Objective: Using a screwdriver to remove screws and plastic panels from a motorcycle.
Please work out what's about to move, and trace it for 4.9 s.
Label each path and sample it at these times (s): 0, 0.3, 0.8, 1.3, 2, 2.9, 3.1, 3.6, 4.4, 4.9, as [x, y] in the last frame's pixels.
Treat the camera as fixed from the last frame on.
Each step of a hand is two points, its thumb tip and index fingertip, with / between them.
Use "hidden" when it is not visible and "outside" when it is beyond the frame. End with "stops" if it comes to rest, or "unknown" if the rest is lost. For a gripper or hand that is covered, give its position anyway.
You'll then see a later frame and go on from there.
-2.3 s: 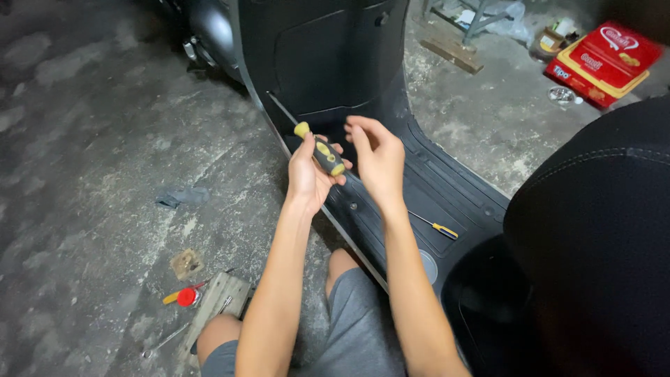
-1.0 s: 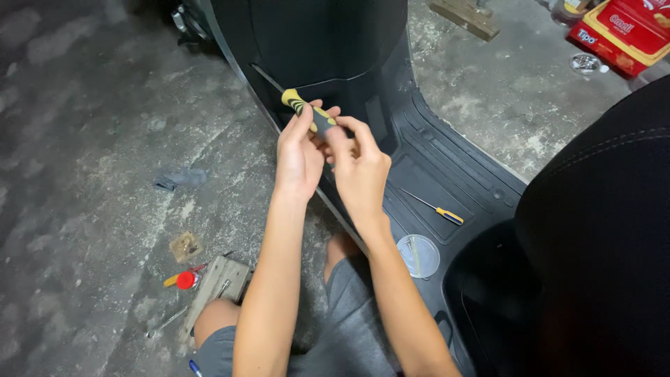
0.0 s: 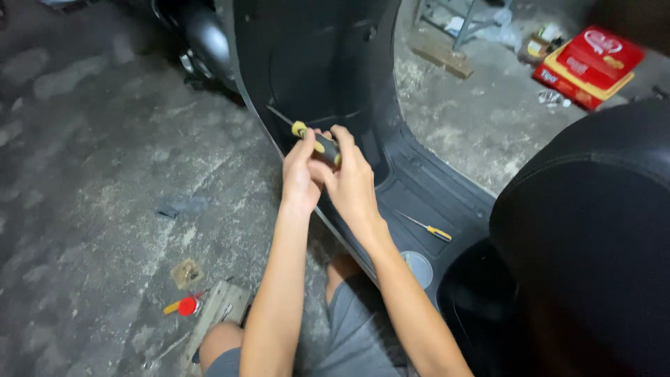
large yellow and black screwdriver: [316, 143] [306, 140] [297, 141] [302, 144] [298, 143] [309, 133] [312, 134] [320, 135] [309, 131] [301, 126]
left hand: [303, 133]/[314, 129] [257, 86]/[218, 62] [273, 89]/[238, 44] [276, 90]/[245, 46] [276, 93]/[242, 48] [290, 84]/[252, 36] [288, 85]/[249, 35] [289, 87]/[253, 36] [288, 84]/[249, 34] [286, 81]/[250, 33]
right hand: [321, 156]/[334, 137] [317, 164]/[321, 133] [306, 168]/[311, 135] [305, 154]/[320, 142] [301, 163]/[316, 144] [312, 148]/[327, 128] [309, 139]/[335, 146] [328, 146]/[339, 138] [311, 143]/[326, 128] [296, 138]/[317, 123]

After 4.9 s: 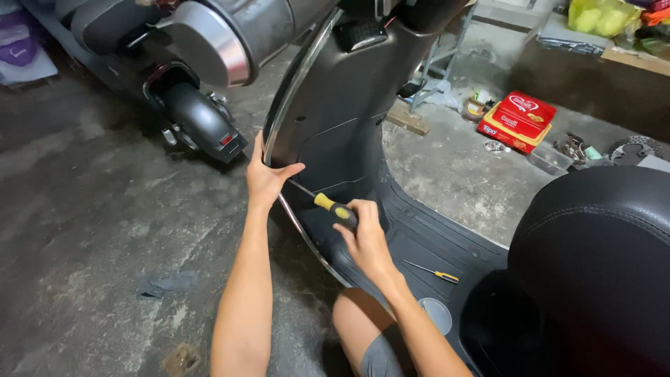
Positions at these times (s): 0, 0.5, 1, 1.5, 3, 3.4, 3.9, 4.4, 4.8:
large yellow and black screwdriver: [336, 209] [341, 207] [336, 213] [336, 217] [359, 201] [355, 205] [358, 220] [354, 213] [350, 205]
left hand: [303, 167]/[267, 129] [304, 167]/[268, 129] [305, 169]/[270, 131] [305, 170]/[268, 133] [283, 180]/[269, 176] [280, 175]/[267, 173] unknown
right hand: [333, 221]/[350, 205] [341, 218]/[357, 205] [342, 232]/[346, 204] [347, 238]/[343, 214] [366, 220]/[371, 196] [359, 222]/[366, 201] [361, 235]/[377, 221] [356, 232]/[367, 211] [349, 214]/[364, 200]

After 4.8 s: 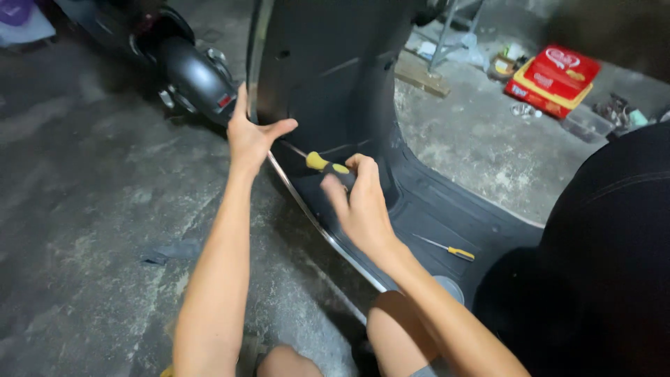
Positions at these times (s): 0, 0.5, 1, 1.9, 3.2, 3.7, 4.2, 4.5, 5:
large yellow and black screwdriver: [331, 171] [329, 187] [328, 183] [337, 184] [525, 294] [560, 313] [457, 305] [461, 301] [460, 297]
left hand: [296, 125]/[256, 80] [293, 128]/[248, 85] [299, 133]/[251, 93] [298, 134]/[252, 94] [412, 276]/[418, 272] [425, 268]/[425, 268] [366, 225]/[371, 225] [371, 232]/[379, 234] [378, 227]/[387, 232]
right hand: [330, 183]/[349, 166] [328, 203]/[344, 195] [338, 204]/[343, 177] [335, 193]/[346, 184] [521, 314]/[531, 288] [555, 334]/[573, 308] [460, 322]/[468, 298] [462, 319]/[468, 295] [461, 315]/[468, 292]

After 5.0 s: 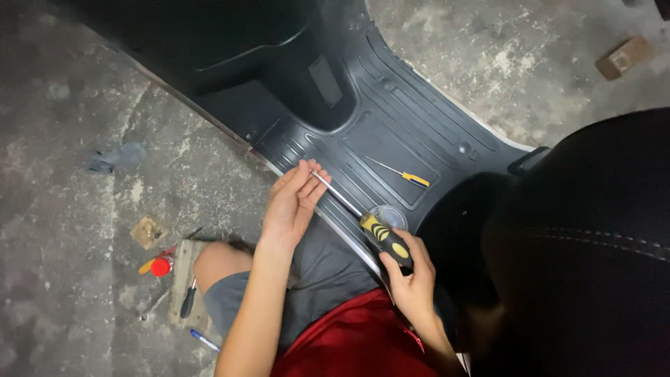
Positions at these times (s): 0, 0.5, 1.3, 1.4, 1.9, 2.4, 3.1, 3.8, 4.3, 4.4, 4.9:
large yellow and black screwdriver: [385, 238] [381, 238] [345, 217] [340, 214] [323, 200] [313, 198] [322, 200] [324, 191] [322, 196] [318, 194] [315, 192]
small metal screw: [310, 170] [307, 173] [287, 161] [285, 158] [268, 145] [265, 144] [268, 143] hidden hidden hidden hidden
left hand: [299, 163]/[312, 166] [296, 163]/[309, 166] [284, 165]/[290, 157] [283, 161]/[288, 155] [277, 151]/[274, 148] [270, 147]/[270, 146] [288, 157]/[290, 158] [310, 180]/[309, 173] [315, 180]/[321, 179] [304, 178]/[317, 175] [305, 177]/[315, 175]
right hand: [383, 255]/[394, 232] [381, 253]/[393, 231] [352, 236]/[357, 212] [348, 233]/[351, 209] [328, 219]/[333, 192] [319, 217]/[324, 191] [332, 223]/[340, 207] [336, 213]/[346, 196] [326, 216]/[332, 206] [330, 209]/[331, 209] [329, 206]/[332, 212]

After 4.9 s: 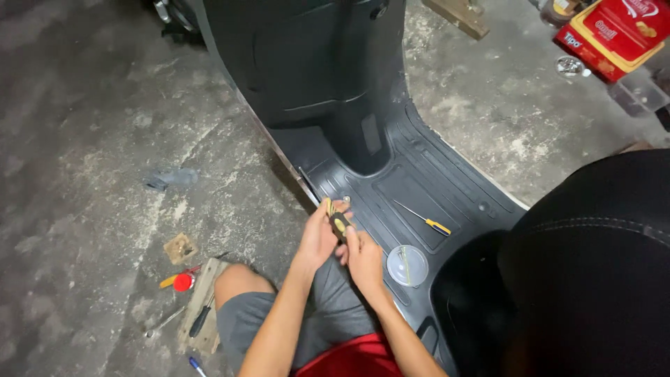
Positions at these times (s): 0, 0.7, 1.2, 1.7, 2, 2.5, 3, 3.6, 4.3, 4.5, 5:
left hand: [330, 203]/[338, 204] [321, 207]/[324, 202] [291, 139]/[284, 133] [293, 139]/[286, 134] [295, 139]/[289, 135] [296, 139]/[291, 141] stops
right hand: [349, 232]/[348, 240] [353, 226]/[351, 227] [345, 228]/[352, 210] [348, 223]/[356, 207] [348, 219]/[345, 217] [351, 219]/[347, 228] [343, 227]/[346, 228] [343, 222]/[336, 239] [336, 231]/[348, 227] [337, 226]/[347, 231] [337, 225]/[346, 232]

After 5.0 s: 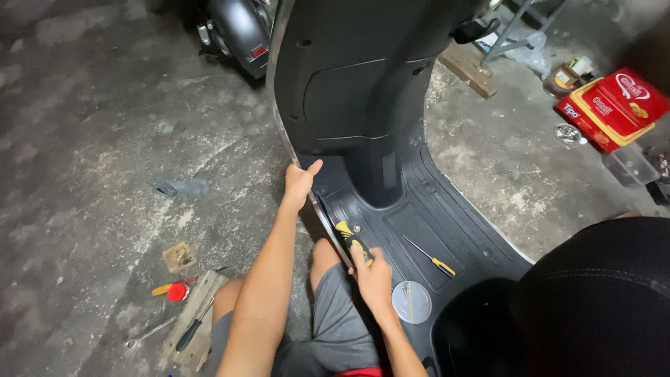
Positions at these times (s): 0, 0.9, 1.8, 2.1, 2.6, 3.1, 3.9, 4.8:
large yellow and black screwdriver: [352, 241] [348, 242] [347, 238] [350, 235] [352, 231] [360, 229] [363, 243] [333, 271]
left hand: [321, 162]/[317, 160] [318, 162]/[311, 159] [319, 160]/[314, 157] [318, 159]/[314, 156] [319, 160]/[315, 158] [344, 157]/[340, 142] outside [330, 258]/[340, 253]
right hand: [354, 247]/[360, 256] [341, 252]/[359, 242] [341, 246]/[357, 238] [346, 240]/[351, 247] [347, 236]/[358, 227] [354, 235]/[365, 227] [359, 248]/[366, 241] [342, 288]/[351, 263]

